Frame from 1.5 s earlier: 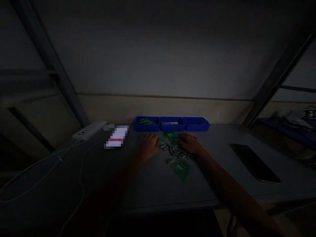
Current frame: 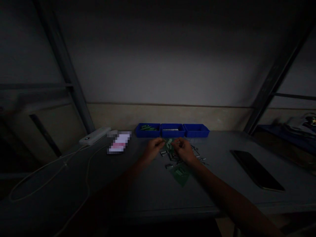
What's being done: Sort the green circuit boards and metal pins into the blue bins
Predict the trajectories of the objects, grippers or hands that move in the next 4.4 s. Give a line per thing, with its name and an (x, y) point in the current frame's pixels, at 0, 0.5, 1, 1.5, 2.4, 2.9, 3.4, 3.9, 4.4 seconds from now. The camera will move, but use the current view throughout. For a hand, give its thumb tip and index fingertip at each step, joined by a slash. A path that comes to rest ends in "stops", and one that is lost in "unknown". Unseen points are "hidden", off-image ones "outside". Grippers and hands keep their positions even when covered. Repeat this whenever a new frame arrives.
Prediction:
left hand: (165, 143)/(167, 143) (164, 141)/(167, 140) (166, 146)/(168, 145) (169, 147)/(170, 145) (168, 148)/(170, 146) stops

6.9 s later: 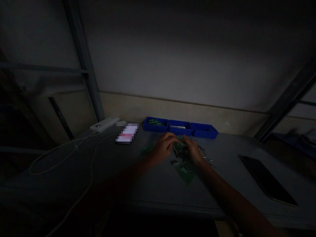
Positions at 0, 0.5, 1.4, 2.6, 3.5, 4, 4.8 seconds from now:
thin green piece: hidden (171, 136) (158, 115) hidden hidden hidden hidden
left hand: (172, 144)/(179, 142) (173, 139)/(174, 138) (156, 116)/(155, 116) unknown
right hand: (182, 137)/(179, 143) (182, 137)/(182, 145) (176, 142)/(174, 143) (185, 142)/(183, 141) (187, 139)/(185, 143) (194, 140)/(188, 136) (187, 141)/(184, 140)

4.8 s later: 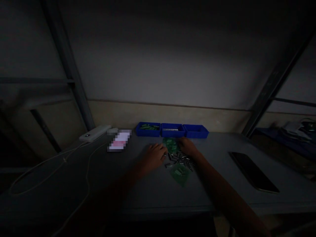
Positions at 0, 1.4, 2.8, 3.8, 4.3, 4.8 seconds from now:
left hand: (165, 156)/(167, 154) (164, 144)/(163, 149) (163, 144)/(163, 150) (164, 144)/(165, 147) (166, 146)/(164, 150) (167, 147)/(166, 151)
right hand: (180, 143)/(178, 142) (168, 147)/(168, 148) (168, 148)/(168, 150) (169, 146)/(170, 151) (171, 145)/(171, 149) (172, 144)/(172, 147)

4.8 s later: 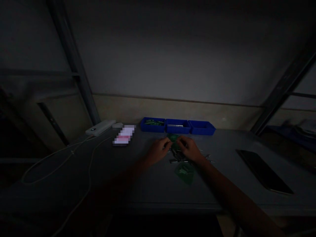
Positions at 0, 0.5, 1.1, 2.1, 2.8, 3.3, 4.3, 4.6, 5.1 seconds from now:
metal pin: hidden hidden hidden hidden hidden (171, 141) (174, 141) (191, 131) hidden
left hand: (171, 143)/(171, 147) (172, 146)/(173, 149) (180, 165)/(181, 161) (174, 151)/(175, 152) (169, 144)/(170, 146) (169, 142)/(170, 143) (170, 144)/(171, 147) (182, 161)/(182, 160) (181, 160)/(179, 161)
right hand: (177, 140)/(177, 144) (201, 125)/(201, 125) (200, 128)/(200, 127) (183, 141)/(184, 145) (176, 144)/(174, 145) (175, 139)/(175, 143) (177, 137)/(177, 140) (196, 128)/(195, 129) (200, 126)/(201, 127)

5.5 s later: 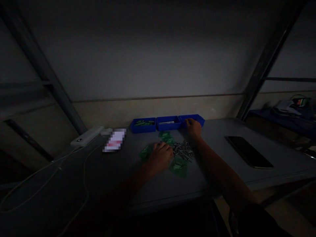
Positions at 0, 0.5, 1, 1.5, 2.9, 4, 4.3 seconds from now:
left hand: (171, 155)/(171, 157) (159, 139)/(163, 140) (159, 138)/(160, 139) (159, 138)/(160, 141) (160, 138)/(161, 142) (174, 152)/(175, 143) (176, 158)/(176, 155)
right hand: (186, 120)/(187, 120) (167, 135)/(166, 136) (165, 137)/(166, 141) (165, 138)/(164, 139) (166, 138)/(164, 137) (179, 126)/(179, 129) (189, 120)/(188, 122)

